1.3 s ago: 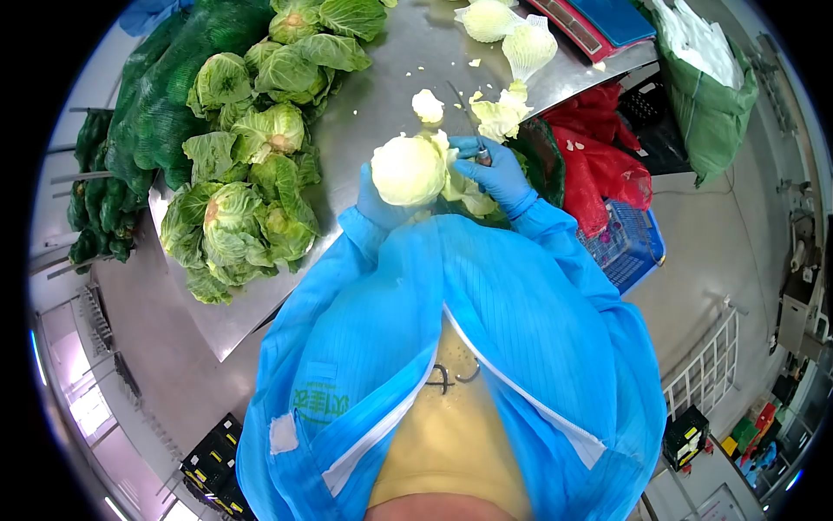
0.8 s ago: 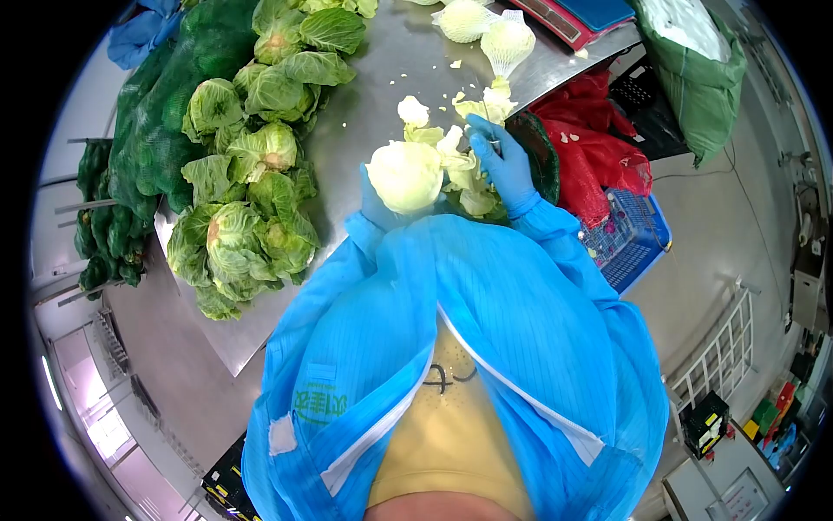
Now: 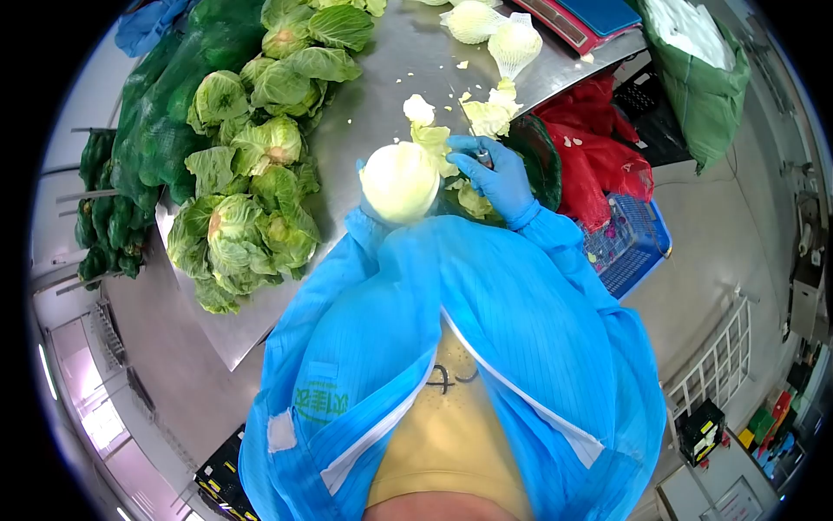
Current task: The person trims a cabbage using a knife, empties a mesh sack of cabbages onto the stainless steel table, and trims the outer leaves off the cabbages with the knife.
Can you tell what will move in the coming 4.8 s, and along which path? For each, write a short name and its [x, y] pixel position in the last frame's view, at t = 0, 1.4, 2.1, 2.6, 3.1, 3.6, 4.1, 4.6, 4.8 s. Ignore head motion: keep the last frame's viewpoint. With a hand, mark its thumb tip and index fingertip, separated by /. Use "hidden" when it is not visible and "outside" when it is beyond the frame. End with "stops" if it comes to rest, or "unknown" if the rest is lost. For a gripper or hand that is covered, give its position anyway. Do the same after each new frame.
pale peeled cabbage: [400, 181] [375, 171] [379, 166] [382, 165] [382, 166] [376, 167] [376, 175] stops
curved knife: [476, 141] [380, 165] [387, 158] [392, 150] [380, 137] [421, 138] [390, 137] [405, 144] [407, 129]
left hand: [371, 157]/[409, 148] [400, 189]/[350, 159] [402, 185]/[355, 155] [402, 186]/[354, 153] [402, 186]/[356, 150] [398, 184]/[356, 154] [395, 197]/[358, 157] [396, 203]/[360, 156] [395, 205]/[360, 158]
right hand: [455, 164]/[456, 144] [390, 175]/[388, 146] [395, 169]/[391, 141] [395, 162]/[397, 142] [384, 158]/[393, 140] [412, 147]/[411, 133] [384, 159]/[393, 149] [395, 157]/[402, 154] [399, 156]/[402, 158]

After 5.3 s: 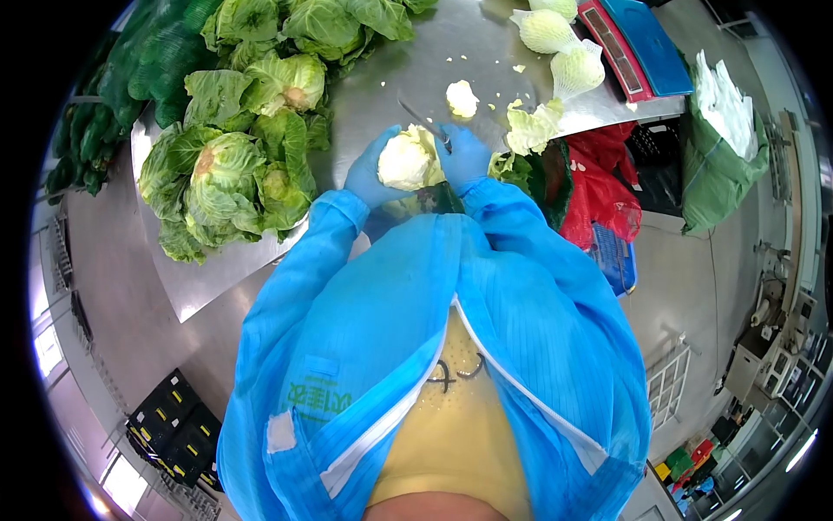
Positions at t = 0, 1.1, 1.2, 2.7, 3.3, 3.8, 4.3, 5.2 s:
pale peeled cabbage: [407, 160] [391, 158] [391, 156] [463, 162] [454, 159] [453, 175] [453, 154] [423, 155]
curved knife: [429, 126] [435, 145] [436, 146] [494, 140] [536, 139] [509, 166] [499, 155] [480, 149]
left hand: [414, 190]/[397, 131] [413, 188]/[380, 130] [413, 186]/[379, 130] [473, 202]/[458, 128] [474, 197]/[423, 111] [467, 217]/[436, 121] [460, 182]/[396, 120] [386, 127]/[444, 136]
right hand: [435, 138]/[438, 129] [423, 172]/[437, 138] [426, 172]/[437, 140] [502, 152]/[460, 153] [500, 159]/[500, 139] [493, 175]/[499, 149] [488, 159]/[470, 151] [467, 148]/[450, 162]

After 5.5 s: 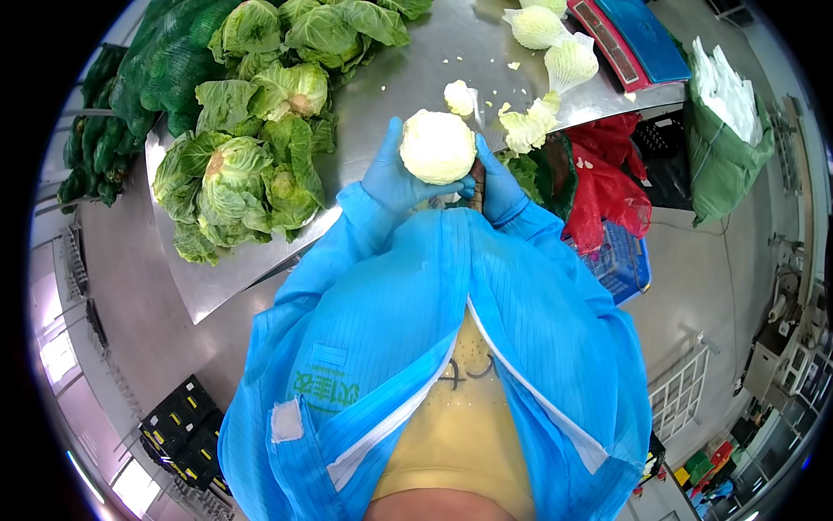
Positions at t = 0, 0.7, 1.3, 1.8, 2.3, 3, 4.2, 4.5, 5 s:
pale peeled cabbage: [437, 147] [421, 147] [406, 151] [409, 149] [416, 147] [410, 152] stops
curved knife: [478, 154] [479, 129] [427, 154] [422, 159] [431, 155] [456, 131] [438, 145] [441, 142] [437, 131]
left hand: [386, 118]/[441, 128] [440, 170]/[404, 122] [422, 169]/[386, 133] [427, 170]/[383, 128] [435, 170]/[395, 128] [431, 172]/[390, 134] [441, 171]/[392, 134] [438, 173]/[389, 138] [432, 178]/[391, 136]
right hand: [478, 135]/[444, 142] [464, 160]/[469, 138] [431, 175]/[443, 145] [435, 183]/[448, 177] [444, 178]/[455, 171] [454, 152]/[464, 148] [436, 156]/[442, 138] [441, 154]/[443, 145] [427, 143]/[437, 142]

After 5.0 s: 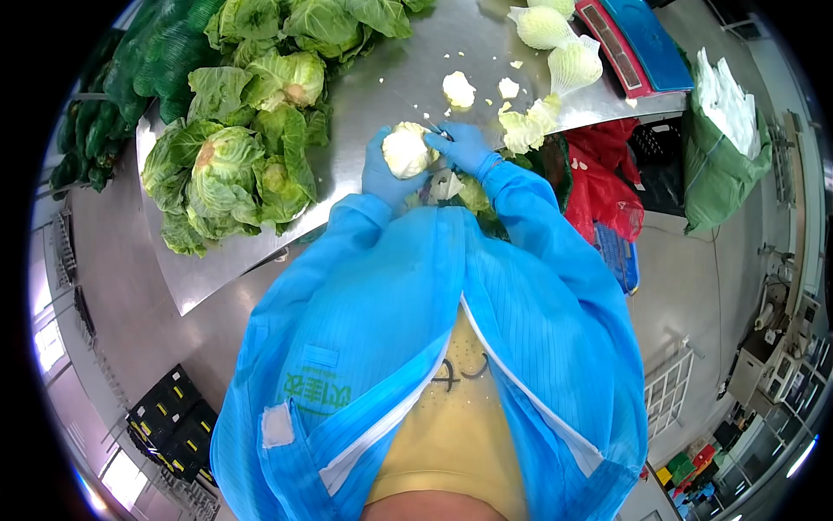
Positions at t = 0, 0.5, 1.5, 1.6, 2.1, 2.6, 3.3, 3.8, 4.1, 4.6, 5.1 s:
pale peeled cabbage: [407, 150] [393, 149] [387, 153] [388, 155] [390, 154] [386, 152] [410, 153] [414, 167] [411, 170] [436, 172] [450, 177]
curved knife: [435, 128] [445, 140] [421, 125] [414, 118] [431, 133] [464, 128] [469, 136] [490, 123] [516, 122] [545, 140] [544, 148]
broad pale cabbage leaf: hidden hidden hidden hidden hidden hidden [461, 166] [481, 173] [487, 173] [508, 181] [539, 201]
left hand: [428, 176]/[387, 131] [415, 169]/[374, 135] [403, 177]/[371, 136] [402, 179]/[372, 136] [404, 180]/[374, 135] [397, 170]/[370, 139] [406, 158]/[403, 140] [392, 153]/[420, 150] [432, 192]/[434, 160] [411, 167]/[443, 161] [424, 152]/[470, 155]
right hand: [424, 140]/[434, 138] [432, 147]/[433, 140] [404, 141]/[413, 138] [405, 140]/[412, 141] [421, 142]/[427, 137] [451, 138]/[447, 141] [442, 173]/[462, 134] [480, 173]/[467, 136] [502, 162]/[494, 132] [526, 163]/[540, 133] [520, 169]/[522, 168]

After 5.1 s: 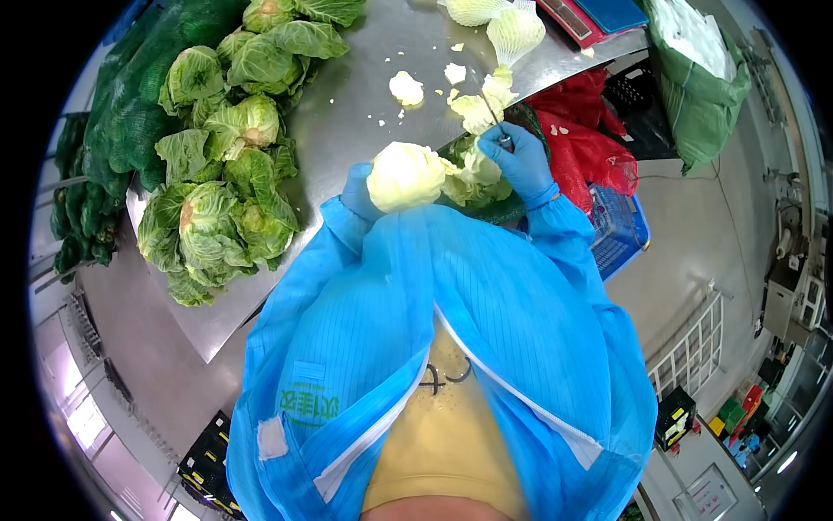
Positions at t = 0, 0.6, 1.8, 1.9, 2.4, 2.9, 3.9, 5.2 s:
pale peeled cabbage: [406, 177] [412, 174] [397, 177] [385, 177] [406, 156] [403, 144] [366, 156] [373, 157]
curved knife: [496, 121] [480, 120] [447, 130] [464, 102] [459, 113] [454, 124] [375, 150] [395, 131]
left hand: [374, 160]/[420, 150] [384, 156]/[422, 152] [411, 179]/[420, 160] [399, 176]/[411, 158] [365, 144]/[396, 125] [387, 170]/[365, 136] [388, 174]/[342, 141] [396, 181]/[353, 138]
right hand: [477, 150]/[480, 148] [463, 153]/[461, 149] [432, 144]/[429, 138] [441, 138]/[436, 134] [436, 145]/[411, 159] [421, 148]/[420, 126] [387, 160]/[387, 134] [385, 144]/[390, 116]

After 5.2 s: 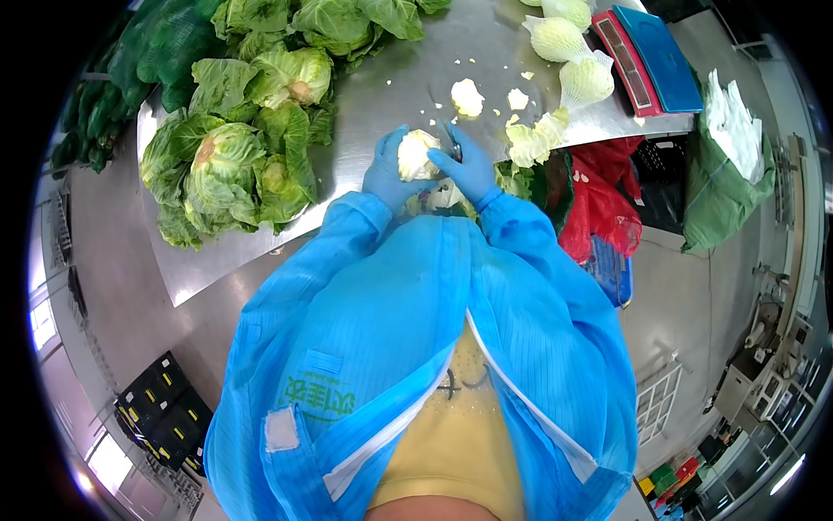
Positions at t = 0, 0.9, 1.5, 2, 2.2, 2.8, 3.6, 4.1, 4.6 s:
pale peeled cabbage: [418, 155] [403, 147] [411, 161] [411, 161] [411, 161] [414, 167] [413, 174] [394, 156] [435, 162]
curved knife: [449, 138] [489, 143] [448, 126] [446, 132] [440, 134] [421, 134] [449, 95] [500, 132] [494, 143]
long torn cabbage leaf: hidden hidden hidden [430, 144] [430, 144] [436, 151] [433, 134] [457, 160] hidden
left hand: [432, 186]/[404, 129] [419, 174]/[392, 125] [421, 194]/[404, 132] [421, 195]/[405, 132] [421, 194]/[407, 133] [418, 195]/[410, 142] [417, 204]/[407, 142] [399, 185]/[385, 137] [407, 164]/[436, 141]
right hand: [437, 148]/[448, 121] [468, 145]/[469, 136] [435, 145]/[437, 150] [437, 146]/[448, 151] [436, 148]/[449, 151] [440, 138]/[442, 135] [452, 120]/[461, 118] [495, 152]/[503, 156] [471, 158]/[467, 149]

